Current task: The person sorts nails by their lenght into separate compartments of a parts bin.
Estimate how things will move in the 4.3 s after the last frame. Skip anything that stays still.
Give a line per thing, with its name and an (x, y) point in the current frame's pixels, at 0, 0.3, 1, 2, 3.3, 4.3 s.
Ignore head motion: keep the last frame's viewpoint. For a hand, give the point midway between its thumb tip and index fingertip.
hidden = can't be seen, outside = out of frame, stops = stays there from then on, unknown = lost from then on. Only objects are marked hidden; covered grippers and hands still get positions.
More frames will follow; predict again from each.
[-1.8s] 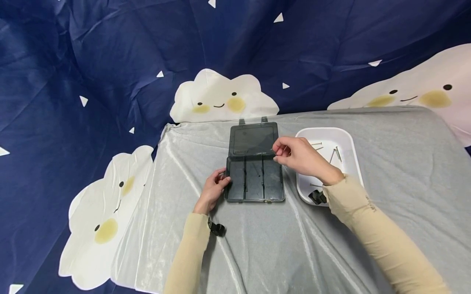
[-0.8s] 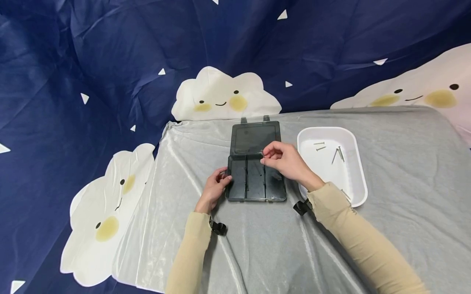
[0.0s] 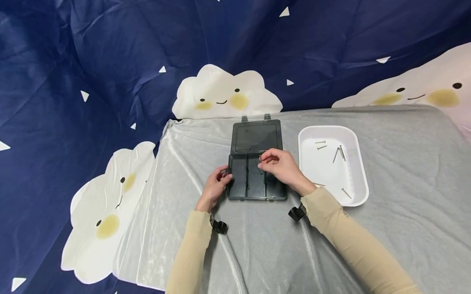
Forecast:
long silver nail: (261, 162) (260, 164) (260, 167) (258, 171) stops
right hand: (265, 164) (264, 166) (264, 168) (263, 172) (280, 161) (323, 145)

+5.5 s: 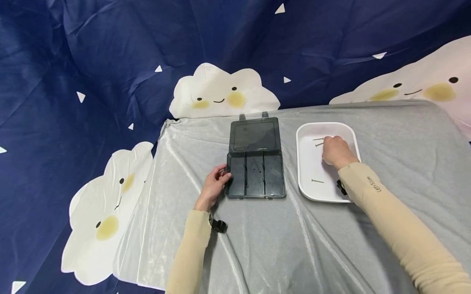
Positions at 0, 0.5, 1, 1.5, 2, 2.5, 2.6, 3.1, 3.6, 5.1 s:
long silver nail: hidden hidden (320, 156) (318, 159) (318, 159) (319, 159) (319, 159) (320, 157) (321, 152) (310, 149)
right hand: (333, 149) (328, 153) (328, 160) (325, 162) (325, 162) (326, 161) (327, 161) (327, 159) (327, 156) (311, 150)

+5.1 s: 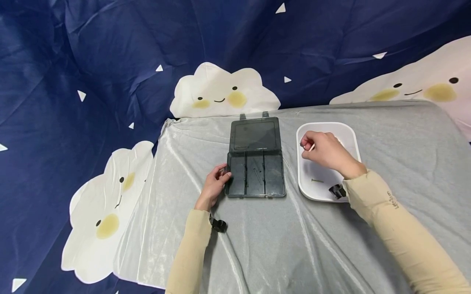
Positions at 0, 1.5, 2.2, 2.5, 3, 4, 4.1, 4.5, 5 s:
long silver nail: (311, 149) (284, 152) (277, 155) (273, 158) (265, 165) (258, 171) (258, 172) (257, 174) (257, 177)
right hand: (311, 150) (291, 154) (281, 156) (278, 158) (271, 164) (262, 170) (262, 172) (262, 175) (262, 177)

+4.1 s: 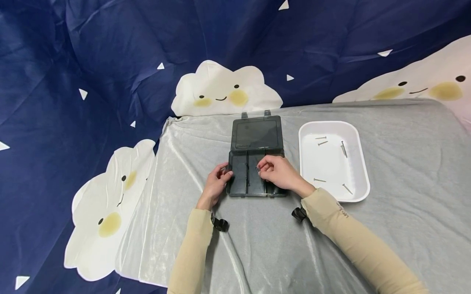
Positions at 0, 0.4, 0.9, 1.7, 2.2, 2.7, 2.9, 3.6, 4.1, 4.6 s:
long silver nail: (344, 149) (344, 149) (344, 149) (344, 149) (344, 149) hidden hidden hidden hidden (326, 154)
right hand: (264, 171) (264, 174) (264, 176) (271, 170) (291, 156) (323, 142) (331, 144) (338, 150) (341, 148) (338, 157)

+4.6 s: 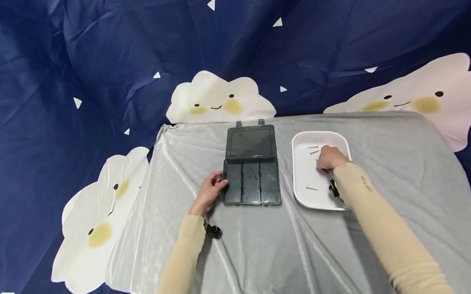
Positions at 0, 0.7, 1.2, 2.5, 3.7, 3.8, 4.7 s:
long silver nail: (318, 162) (318, 165) (318, 164) (320, 146) (316, 140) (316, 140) (281, 156)
right hand: (329, 165) (326, 168) (324, 167) (326, 148) (311, 142) (310, 143) (285, 154)

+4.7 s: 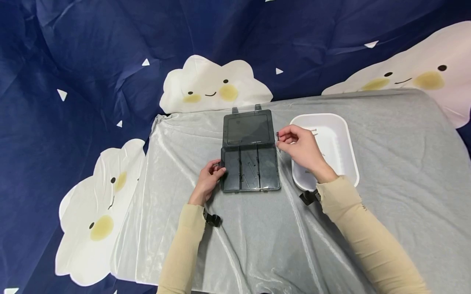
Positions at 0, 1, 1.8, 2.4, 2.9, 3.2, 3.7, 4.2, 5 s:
long silver nail: (279, 142) (256, 163) (254, 171) (253, 173) stops
right hand: (282, 140) (261, 164) (258, 171) (260, 172) (269, 165) (283, 158) (306, 153) (312, 167) (316, 171)

